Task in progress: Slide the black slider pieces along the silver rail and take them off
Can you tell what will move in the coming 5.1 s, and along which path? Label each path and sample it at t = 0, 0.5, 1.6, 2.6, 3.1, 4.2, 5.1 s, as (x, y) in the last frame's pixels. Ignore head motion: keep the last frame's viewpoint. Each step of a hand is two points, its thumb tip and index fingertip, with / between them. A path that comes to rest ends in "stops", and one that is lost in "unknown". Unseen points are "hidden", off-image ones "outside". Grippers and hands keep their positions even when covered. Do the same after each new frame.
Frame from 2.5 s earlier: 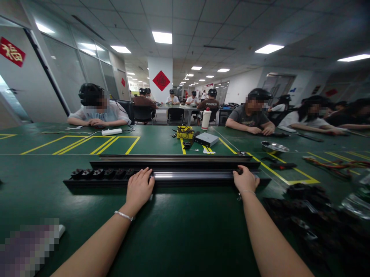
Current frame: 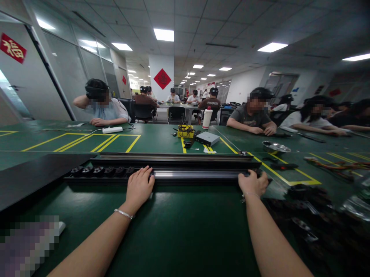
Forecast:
black slider piece: (254, 174) (257, 175) (261, 176) (265, 175) stops
right hand: (242, 175)/(248, 171) (241, 175)/(250, 172) (245, 174)/(256, 172) (246, 174)/(251, 171) (247, 174)/(252, 170) stops

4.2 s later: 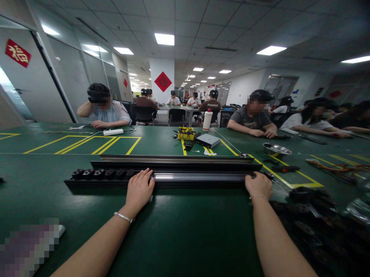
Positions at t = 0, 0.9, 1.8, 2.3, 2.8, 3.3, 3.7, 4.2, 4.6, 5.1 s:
black slider piece: (268, 177) (269, 177) hidden hidden hidden hidden hidden hidden hidden (282, 189)
left hand: (152, 179)/(152, 172) (152, 179)/(152, 172) (153, 179)/(152, 172) (152, 179)/(152, 171) (152, 179)/(152, 172) (152, 179)/(152, 171) (152, 179)/(152, 172) (152, 179)/(151, 171) (150, 177)/(151, 173) (144, 177)/(141, 169)
right hand: (250, 176)/(254, 173) (250, 175)/(255, 173) (251, 174)/(258, 173) (252, 175)/(260, 173) (253, 175)/(260, 172) (269, 175)/(275, 175) (275, 178)/(281, 176) (283, 185)/(280, 183) (251, 162)/(251, 157) (204, 175)/(201, 171)

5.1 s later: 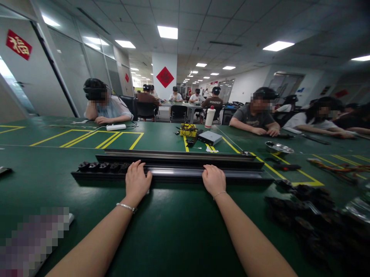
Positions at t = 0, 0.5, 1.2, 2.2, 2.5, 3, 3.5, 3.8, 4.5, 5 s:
black slider piece: (145, 168) (145, 169) (145, 169) (146, 169) (148, 169) (150, 168) (151, 168) stops
left hand: (149, 172)/(145, 164) (148, 171)/(138, 161) (149, 171)/(140, 160) (149, 171)/(141, 163) (149, 172)/(143, 164) (150, 172)/(146, 165) (153, 173)/(147, 165) stops

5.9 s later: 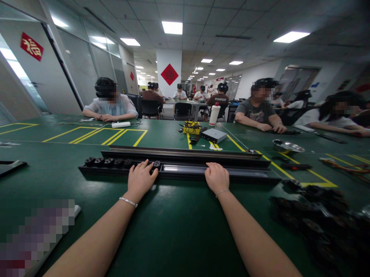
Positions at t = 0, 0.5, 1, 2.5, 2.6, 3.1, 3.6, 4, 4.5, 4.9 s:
black slider piece: (157, 165) (157, 164) (158, 164) (163, 165) (164, 165) (165, 165) (167, 165) stops
left hand: (156, 169)/(153, 165) (156, 169)/(154, 168) (156, 169)/(155, 168) (159, 171)/(160, 168) (160, 171)/(160, 168) (161, 172)/(161, 167) (162, 174)/(162, 168) (163, 174)/(164, 167) unknown

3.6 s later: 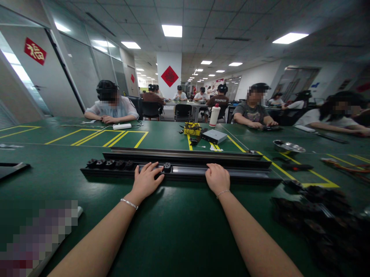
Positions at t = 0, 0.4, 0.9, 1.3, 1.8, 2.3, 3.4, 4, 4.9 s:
black slider piece: (168, 166) (169, 167) (169, 167) (170, 167) (170, 167) (171, 167) (174, 167) stops
right hand: (210, 170)/(207, 165) (210, 170)/(207, 165) (210, 169)/(207, 165) (210, 169)/(207, 165) (210, 169)/(207, 165) (210, 169)/(207, 165) (190, 180)/(185, 172) (186, 182)/(180, 172) (188, 181)/(180, 172)

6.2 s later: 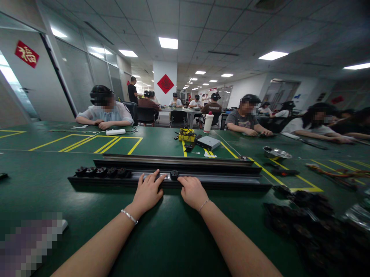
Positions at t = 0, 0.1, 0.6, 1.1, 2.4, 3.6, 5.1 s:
black slider piece: (175, 175) (174, 175) (175, 175) (178, 175) (181, 175) (184, 175) (190, 176)
right hand: (183, 187)/(177, 180) (183, 187)/(177, 180) (184, 186)/(178, 180) (185, 186)/(180, 183) (187, 186)/(183, 182) (190, 184)/(187, 183) (194, 181)/(193, 184)

